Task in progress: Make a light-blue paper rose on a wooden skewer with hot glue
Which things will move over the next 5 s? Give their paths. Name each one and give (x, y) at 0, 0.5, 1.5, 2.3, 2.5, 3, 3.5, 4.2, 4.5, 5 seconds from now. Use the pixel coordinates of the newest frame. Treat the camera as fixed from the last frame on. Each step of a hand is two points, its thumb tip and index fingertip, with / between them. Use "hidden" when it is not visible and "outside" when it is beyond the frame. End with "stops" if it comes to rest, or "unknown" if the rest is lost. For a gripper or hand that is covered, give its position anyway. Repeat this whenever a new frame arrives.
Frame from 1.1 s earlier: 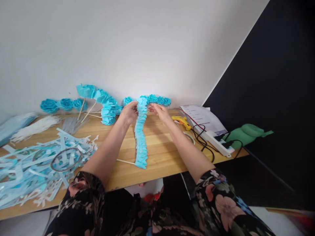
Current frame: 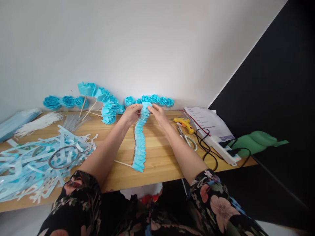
light-blue paper petal strip on wooden skewer: (139, 132) (140, 132) (141, 133) (142, 131) (142, 132) (143, 131) (144, 130) (144, 129) stops
left hand: (145, 105)/(142, 108) (147, 108)/(145, 110) (147, 107)/(146, 109) (146, 108)/(143, 109) (147, 108)/(144, 110) (148, 110)/(144, 111) (146, 108)/(144, 110) (146, 108)/(141, 110) (147, 109)/(143, 111) (148, 112)/(144, 114)
right hand: (148, 106)/(148, 109) (150, 107)/(150, 109) (150, 111)/(150, 111) (150, 110)/(149, 110) (150, 111)/(151, 114) (151, 110)/(151, 113) (151, 111)/(151, 113) (153, 109)/(151, 111) (150, 112)/(150, 113) (151, 112)/(152, 114)

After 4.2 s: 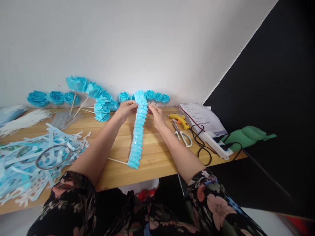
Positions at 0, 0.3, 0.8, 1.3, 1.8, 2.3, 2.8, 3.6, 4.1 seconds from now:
light-blue paper petal strip on wooden skewer: (139, 125) (140, 124) (141, 124) (141, 123) (140, 119) (141, 119) (140, 117) stops
left hand: (141, 104)/(136, 107) (142, 105)/(138, 107) (143, 108)/(139, 110) (143, 107)/(139, 110) (140, 104)/(136, 107) (143, 108)/(139, 110) (141, 106)/(138, 107) (141, 108)/(137, 104) (142, 111)/(141, 105)
right hand: (148, 105)/(146, 107) (145, 108)/(145, 109) (147, 108)/(147, 110) (145, 108)/(147, 112) stops

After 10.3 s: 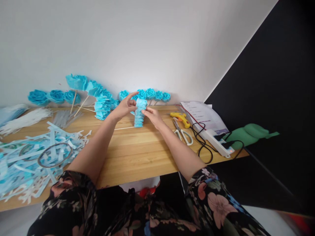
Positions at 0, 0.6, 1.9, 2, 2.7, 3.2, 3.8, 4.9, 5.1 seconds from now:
left hand: (139, 109)/(139, 92) (141, 107)/(136, 111) (139, 109)/(135, 111) (139, 108)/(135, 109) (139, 111)/(136, 112) (141, 110)/(136, 114) (137, 109)/(134, 111) (139, 106)/(138, 115) (134, 102)/(136, 113)
right hand: (142, 111)/(141, 112) (143, 110)/(144, 112) (144, 109)/(144, 112) (143, 110)/(143, 111) (144, 110)/(145, 114) (143, 111)/(142, 112) (143, 110)/(143, 113) (143, 109)/(144, 112) (146, 105)/(147, 108)

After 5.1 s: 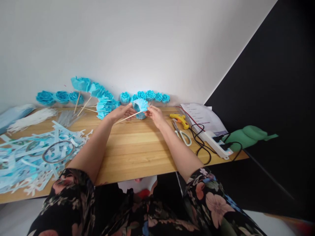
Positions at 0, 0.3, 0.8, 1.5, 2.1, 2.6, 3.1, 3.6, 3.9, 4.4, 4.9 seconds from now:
light-blue paper petal strip on wooden skewer: (141, 107) (139, 110) (154, 126) (153, 127) (138, 120) (137, 121) (135, 120) (139, 121) stops
left hand: (134, 103)/(136, 113) (126, 101)/(127, 112) (131, 114)/(128, 116) (134, 109)/(133, 111) (131, 91)/(132, 90) (133, 92)/(135, 91) (132, 83)/(132, 82) (126, 124)/(129, 124) (123, 142)/(127, 140) (120, 155)/(117, 160) (117, 117)/(118, 118)
right hand: (145, 106)/(146, 108) (144, 105)/(145, 107) (175, 139)/(175, 141) (180, 149)/(177, 151) (157, 131)/(157, 137) (148, 105)/(146, 103) (143, 91)/(141, 92) (142, 91)/(139, 93) (144, 87)/(139, 85) (151, 100)/(145, 97) (148, 115)/(144, 112)

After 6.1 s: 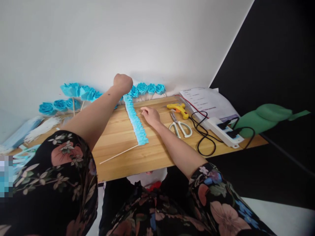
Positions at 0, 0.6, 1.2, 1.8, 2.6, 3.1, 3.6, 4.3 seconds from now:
left hand: (132, 88)/(131, 89) (125, 87)/(126, 88) (125, 84)/(127, 84) (122, 82)/(125, 78) (120, 85)/(123, 77) (120, 82)/(120, 76) (115, 75)/(116, 75) (117, 119)/(118, 116)

